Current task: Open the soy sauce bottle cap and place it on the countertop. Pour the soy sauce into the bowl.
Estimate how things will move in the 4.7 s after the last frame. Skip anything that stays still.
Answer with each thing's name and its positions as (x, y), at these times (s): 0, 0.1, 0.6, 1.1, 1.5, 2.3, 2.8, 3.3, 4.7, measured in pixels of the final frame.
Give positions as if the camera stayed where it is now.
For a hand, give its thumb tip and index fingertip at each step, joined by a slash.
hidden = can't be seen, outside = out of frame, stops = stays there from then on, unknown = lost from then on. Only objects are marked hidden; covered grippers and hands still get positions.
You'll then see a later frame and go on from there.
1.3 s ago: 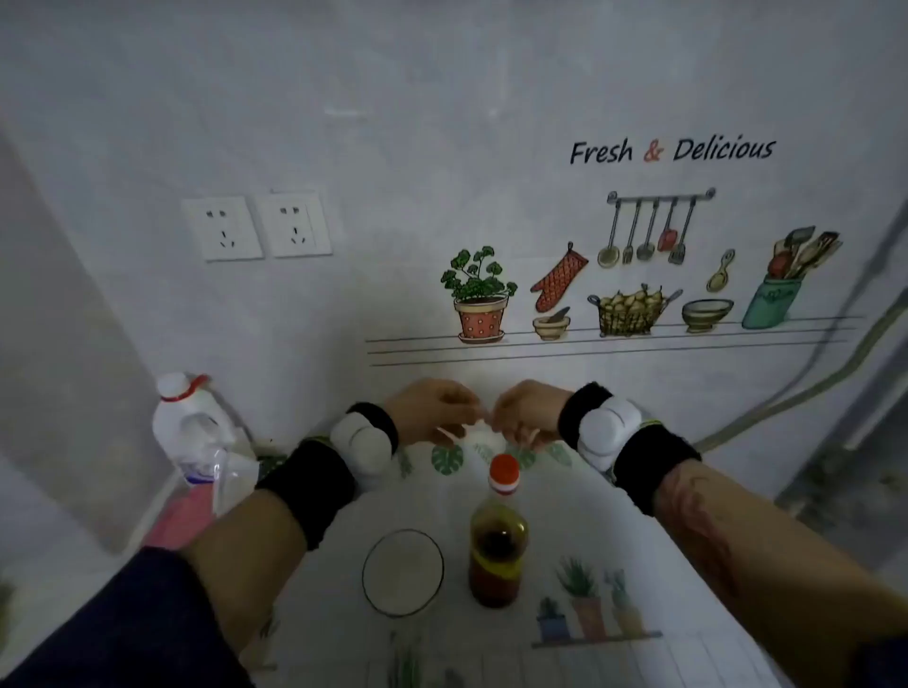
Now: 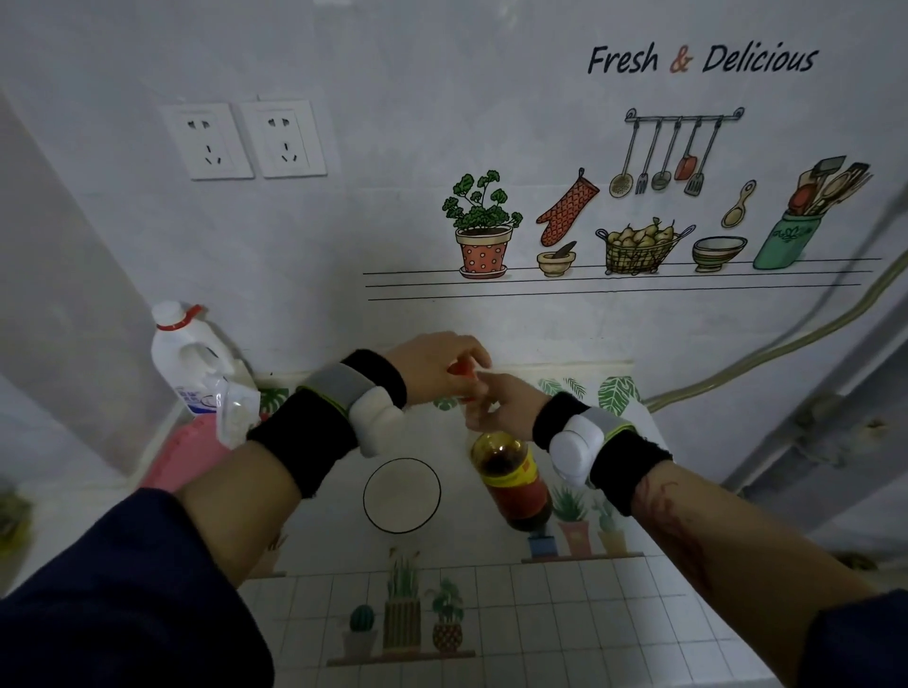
soy sauce bottle: (505, 462) (505, 460) (483, 439) (477, 446) (491, 466) (573, 490) (588, 479) (548, 496) (478, 461)
red bottle cap: (461, 366) (457, 371) (350, 425) (328, 513) (326, 511) (326, 511) (326, 511) hidden (328, 519)
white bowl with dark rim: (402, 495) (402, 495) (402, 495) (402, 495) (403, 490) (413, 491) (412, 490) (402, 474) (384, 460)
left hand: (488, 381)/(476, 373) (474, 385)/(475, 366) (372, 432)/(354, 420) (341, 520)/(323, 501) (378, 504)/(375, 488) (392, 508)/(388, 486) (394, 509)/(390, 487) (381, 494)/(383, 476) (325, 527)/(334, 512)
right hand: (470, 422)/(462, 405) (468, 420)/(460, 398) (463, 409)/(459, 379) (467, 422)/(461, 391) (443, 428)/(443, 410) (472, 504)/(470, 485) (475, 499)/(477, 489) (457, 489)/(459, 470) (470, 439)/(477, 417)

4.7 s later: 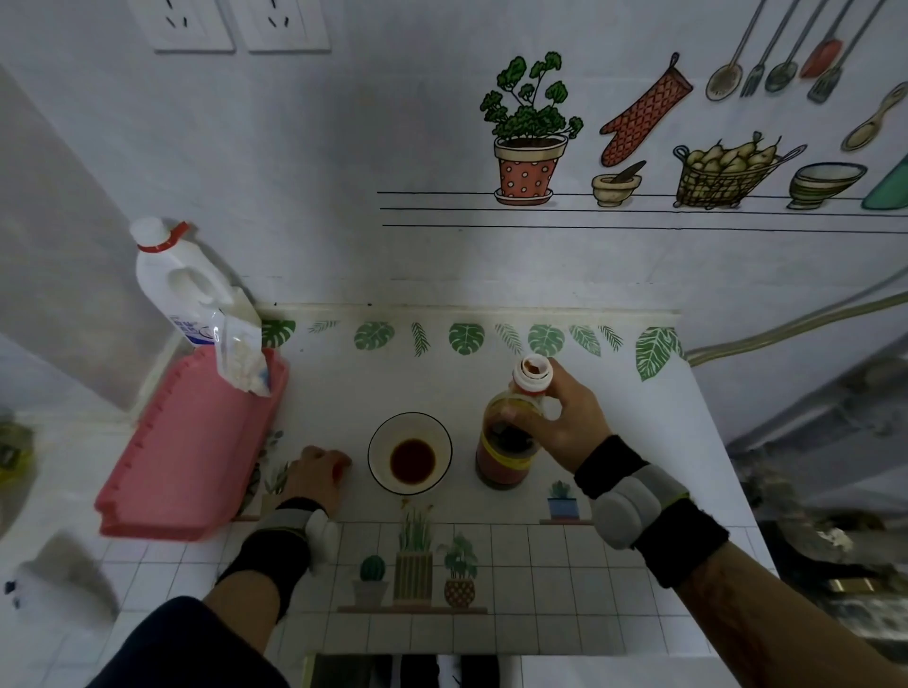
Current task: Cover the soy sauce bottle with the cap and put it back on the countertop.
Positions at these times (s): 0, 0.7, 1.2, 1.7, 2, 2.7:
red bottle cap: (338, 467) (538, 363) (539, 363) (537, 366) (537, 367) (523, 356)
left hand: (334, 474)/(344, 458) (559, 384)/(538, 362) (560, 380)/(561, 337) (548, 386)/(563, 344) (538, 385)/(547, 322) (378, 447)/(381, 440)

